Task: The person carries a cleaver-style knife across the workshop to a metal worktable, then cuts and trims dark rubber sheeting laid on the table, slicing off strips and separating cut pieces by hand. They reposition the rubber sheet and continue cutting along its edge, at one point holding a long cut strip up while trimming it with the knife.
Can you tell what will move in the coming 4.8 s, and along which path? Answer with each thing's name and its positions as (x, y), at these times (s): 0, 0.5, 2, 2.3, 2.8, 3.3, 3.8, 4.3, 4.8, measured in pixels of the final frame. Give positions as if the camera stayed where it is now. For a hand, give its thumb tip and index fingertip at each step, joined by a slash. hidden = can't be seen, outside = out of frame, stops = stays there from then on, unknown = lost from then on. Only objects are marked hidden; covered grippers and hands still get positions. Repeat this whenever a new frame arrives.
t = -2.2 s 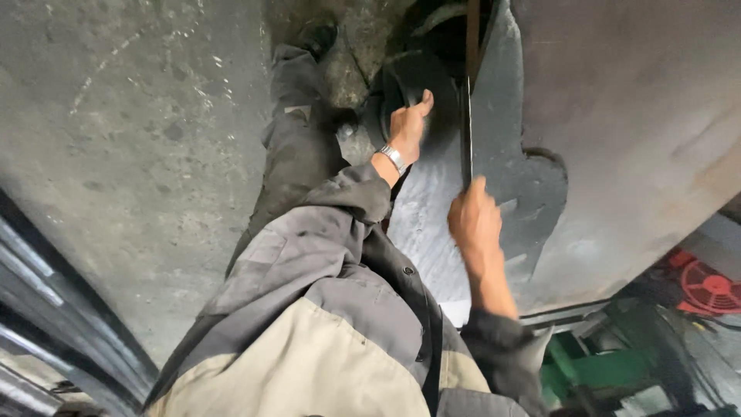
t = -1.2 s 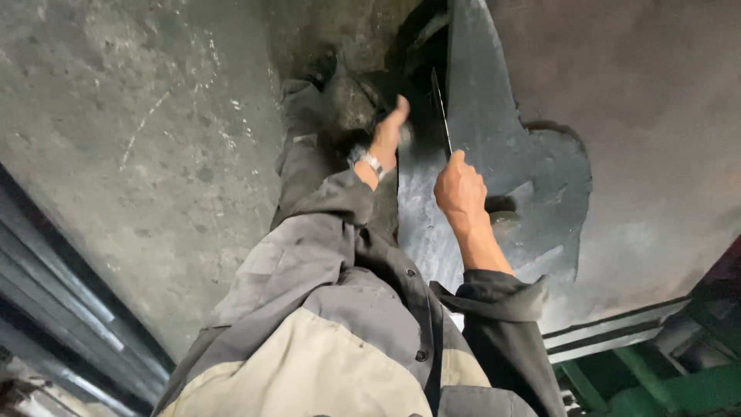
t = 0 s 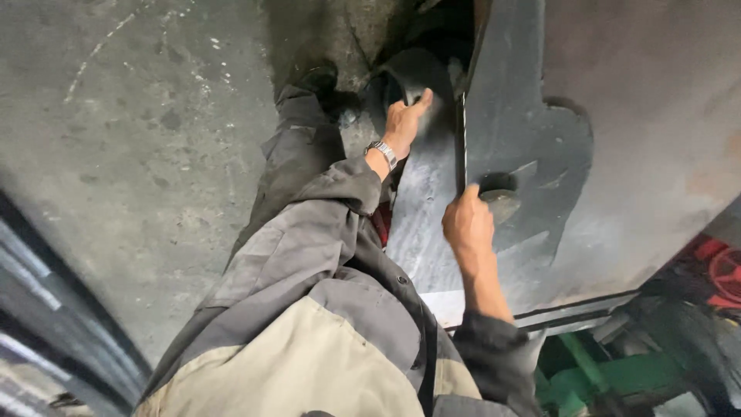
cleaver-style knife: (462, 148) (459, 142) (442, 168) (437, 165) (438, 182) (438, 219) (435, 245) (434, 213) (430, 232)
long dark rubber strip: (431, 137) (429, 131) (404, 163) (397, 181) (381, 201) (376, 216) (368, 221) (374, 242) (360, 247)
left hand: (427, 90)/(418, 113) (435, 113)/(393, 120) (379, 171)/(378, 175) (371, 186)/(371, 184) (356, 215)/(356, 211) (350, 226)/(344, 236) (335, 231)/(333, 235) (331, 258)/(332, 253) (317, 262)/(320, 261)
right hand: (457, 198)/(465, 199) (452, 194)/(461, 193) (443, 219)/(449, 218) (439, 211)/(445, 209) (437, 226)/(443, 223) (434, 258)/(441, 256) (433, 281)/(438, 280) (431, 250)/(436, 246) (428, 270)/(434, 266)

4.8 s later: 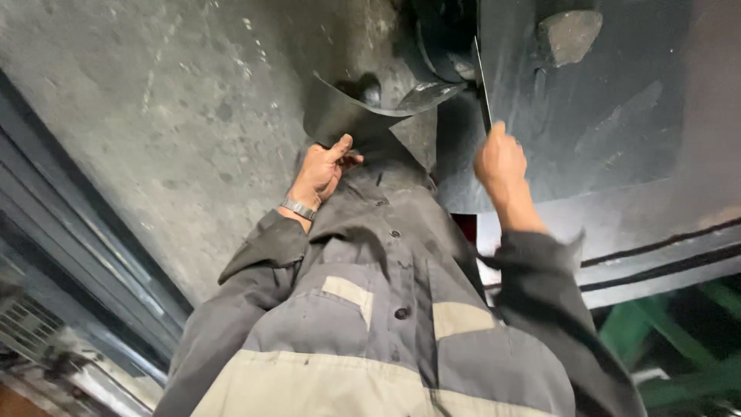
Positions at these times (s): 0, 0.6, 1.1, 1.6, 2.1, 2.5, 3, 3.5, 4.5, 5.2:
cleaver-style knife: (482, 90) (483, 111) (484, 141) (484, 138) (479, 132) (487, 184) (483, 163) (479, 166) (490, 220) (487, 230)
long dark rubber strip: (394, 114) (376, 133) (366, 143) (359, 149) (359, 162) (365, 184) (360, 217) (342, 220) (318, 227) (319, 226)
left hand: (345, 138)/(351, 143) (326, 154)/(333, 160) (315, 162)/(322, 167) (304, 165)/(310, 170) (299, 184)/(305, 192) (298, 211)/(307, 213) (293, 246)/(298, 244) (279, 249)/(285, 243) (249, 252)/(253, 247) (231, 248)/(235, 241)
right hand: (490, 144)/(497, 140) (489, 158)/(495, 155) (490, 185)/(498, 185) (488, 186)/(495, 183) (485, 169)/(490, 167) (493, 219)/(499, 219) (493, 203)/(498, 201) (490, 202)/(495, 198) (502, 255)/(506, 253) (497, 265)/(500, 263)

